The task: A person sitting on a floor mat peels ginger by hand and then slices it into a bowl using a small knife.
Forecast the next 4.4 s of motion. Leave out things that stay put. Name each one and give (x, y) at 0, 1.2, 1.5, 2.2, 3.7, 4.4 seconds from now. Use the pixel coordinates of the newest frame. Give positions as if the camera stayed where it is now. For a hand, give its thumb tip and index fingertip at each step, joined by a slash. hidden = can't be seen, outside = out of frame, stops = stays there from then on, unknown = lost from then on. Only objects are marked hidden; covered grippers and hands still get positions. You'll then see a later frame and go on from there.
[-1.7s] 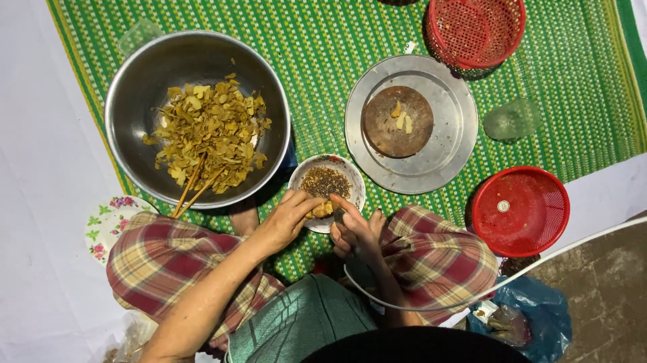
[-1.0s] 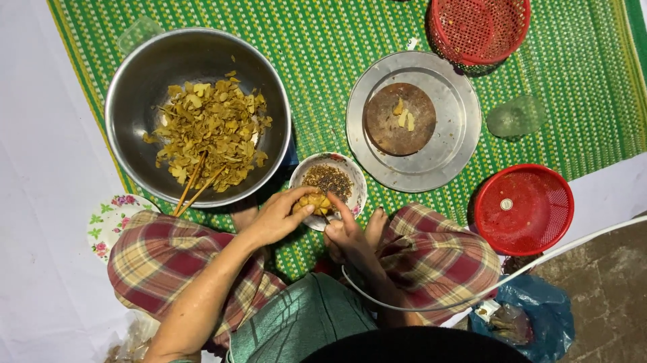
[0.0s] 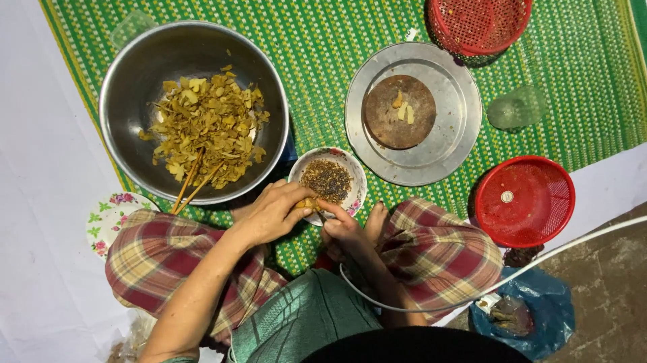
left hand: (310, 210)/(314, 198) (313, 214)/(316, 198) (315, 220)/(313, 196) stops

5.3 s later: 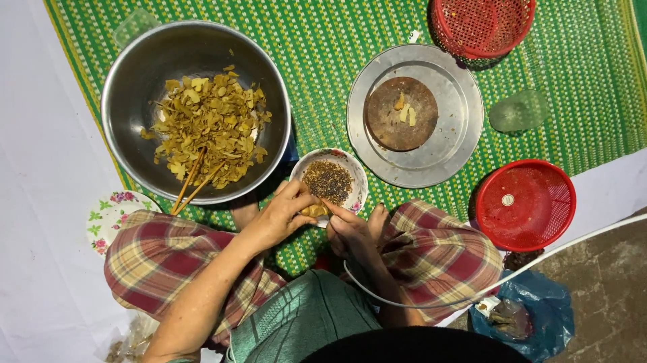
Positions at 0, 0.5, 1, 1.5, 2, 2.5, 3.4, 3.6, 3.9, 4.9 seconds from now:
knobby ginger root: (314, 210) (313, 216) (303, 226) (306, 217) (308, 204) (312, 208) (313, 209) (314, 208) (309, 210) (307, 205)
left hand: (318, 223)/(319, 204) (313, 222)/(311, 209) (305, 191)/(325, 214) (302, 183)/(323, 199) (302, 187)/(320, 195) (306, 187)/(323, 200) (311, 197)/(325, 192) (308, 191)/(326, 191) (308, 192)/(326, 196) (300, 185)/(316, 195)
right hand: (338, 218)/(326, 201) (342, 214)/(340, 192) (343, 222)/(327, 201) (342, 221)/(332, 197) (347, 218)/(341, 196) (335, 226)/(333, 193) (343, 217)/(332, 197) (336, 222)/(331, 195) (339, 223)/(330, 198) (343, 213)/(340, 192)

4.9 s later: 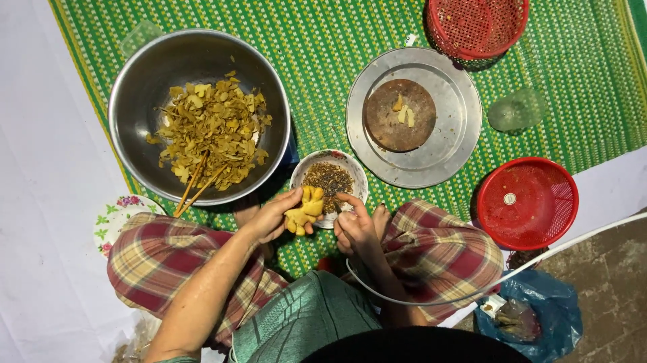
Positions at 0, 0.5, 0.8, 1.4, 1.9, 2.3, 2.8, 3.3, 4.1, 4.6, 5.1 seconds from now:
small knife: (338, 208) (333, 212) (332, 213) (329, 213) (328, 215) (334, 211) (329, 212) (325, 214) (332, 214) (336, 210) (343, 205)
left hand: (299, 188)/(315, 197) (305, 191)/(318, 188) (302, 185)/(306, 171) (312, 200)/(304, 176) (313, 199)/(304, 176) (306, 189)/(304, 170) (311, 192)/(309, 179) (313, 194)/(313, 189) (303, 188)/(285, 179) (294, 180)/(309, 186) (305, 189)/(321, 199)
right hand: (341, 214)/(339, 194) (342, 218)/(330, 202) (342, 218)/(329, 202) (336, 218)/(329, 202) (333, 226)/(327, 201) (341, 221)/(333, 204) (329, 228)/(329, 201) (327, 228)/(324, 201) (362, 210)/(332, 204) (345, 218)/(337, 197) (352, 212)/(346, 189)

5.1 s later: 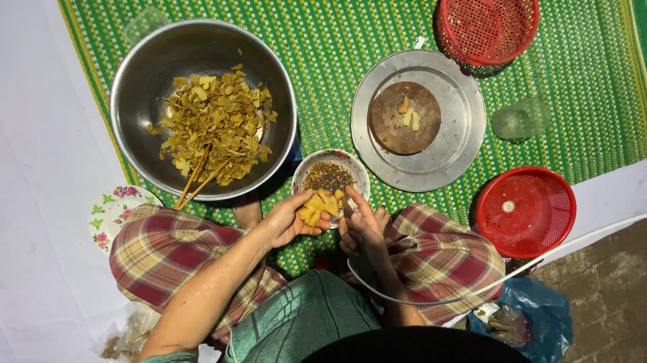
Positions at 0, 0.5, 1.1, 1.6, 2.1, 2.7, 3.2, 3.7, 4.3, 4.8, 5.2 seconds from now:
small knife: (347, 207) (343, 205) (340, 206) (344, 208) (339, 210) (340, 208) (336, 209) (335, 208) (340, 210) (335, 214) (335, 214)
left hand: (309, 188)/(324, 199) (308, 184)/(320, 187) (316, 197)/(323, 188) (309, 190)/(319, 189) (317, 195)/(324, 195) (310, 189)/(318, 193) (320, 200)/(320, 199) (308, 185)/(314, 191) (322, 214)/(329, 189) (326, 214)/(331, 181) (327, 218)/(334, 185)
right hand: (356, 214)/(351, 190) (349, 216)/(348, 191) (346, 216)/(347, 191) (349, 217)/(343, 194) (346, 218)/(345, 194) (344, 216)/(344, 191) (339, 216)/(338, 200) (338, 221)/(341, 194) (350, 218)/(344, 194) (345, 219)/(338, 192) (378, 212)/(338, 200)

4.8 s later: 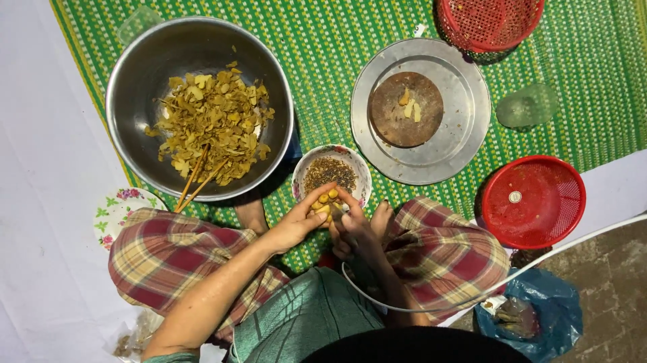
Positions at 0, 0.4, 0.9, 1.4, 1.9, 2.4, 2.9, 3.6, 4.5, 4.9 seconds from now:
knobby ginger root: (326, 205) (327, 207) (326, 205) (322, 206) (320, 210) (318, 212) (317, 214) (316, 215) (311, 216) (308, 218)
left hand: (327, 212)/(332, 178) (329, 215)/(335, 182) (326, 217)/(331, 184) (319, 211)/(325, 185) (321, 207)/(324, 187) (316, 208)/(319, 193) (317, 211)/(323, 194) (318, 215)/(329, 194) (310, 213)/(322, 198) (307, 211)/(319, 203)
right hand: (347, 216)/(340, 188) (382, 207)/(340, 196) (348, 212)/(337, 191) (350, 208)/(338, 191) (342, 214)/(337, 195) (338, 219)/(336, 204) (329, 222)/(334, 195) (325, 221)/(331, 196) (323, 226)/(328, 195) (341, 218)/(338, 194)

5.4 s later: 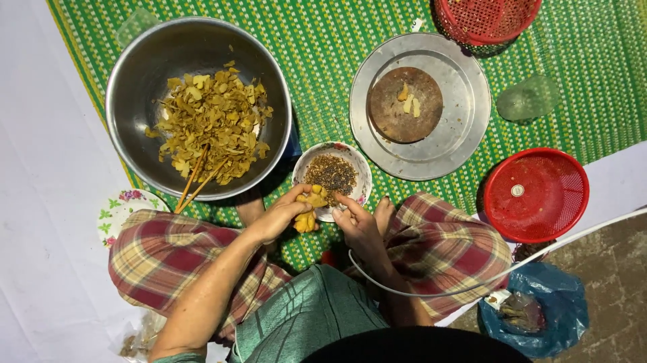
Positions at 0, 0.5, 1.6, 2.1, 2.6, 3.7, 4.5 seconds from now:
small knife: (335, 206) (333, 208) (333, 213) (336, 208) (335, 208) (326, 216) (327, 218)
left hand: (308, 206)/(315, 190) (327, 214)/(323, 173) (322, 228)/(313, 175) (318, 224)/(309, 175) (310, 218)/(316, 184) (306, 212)/(318, 186) (305, 208)/(321, 192)
right hand: (335, 214)/(335, 200) (345, 210)/(332, 190) (344, 225)/(334, 192) (347, 216)/(332, 195) (347, 210)/(330, 195) (330, 223)/(326, 194) (338, 216)/(325, 194)

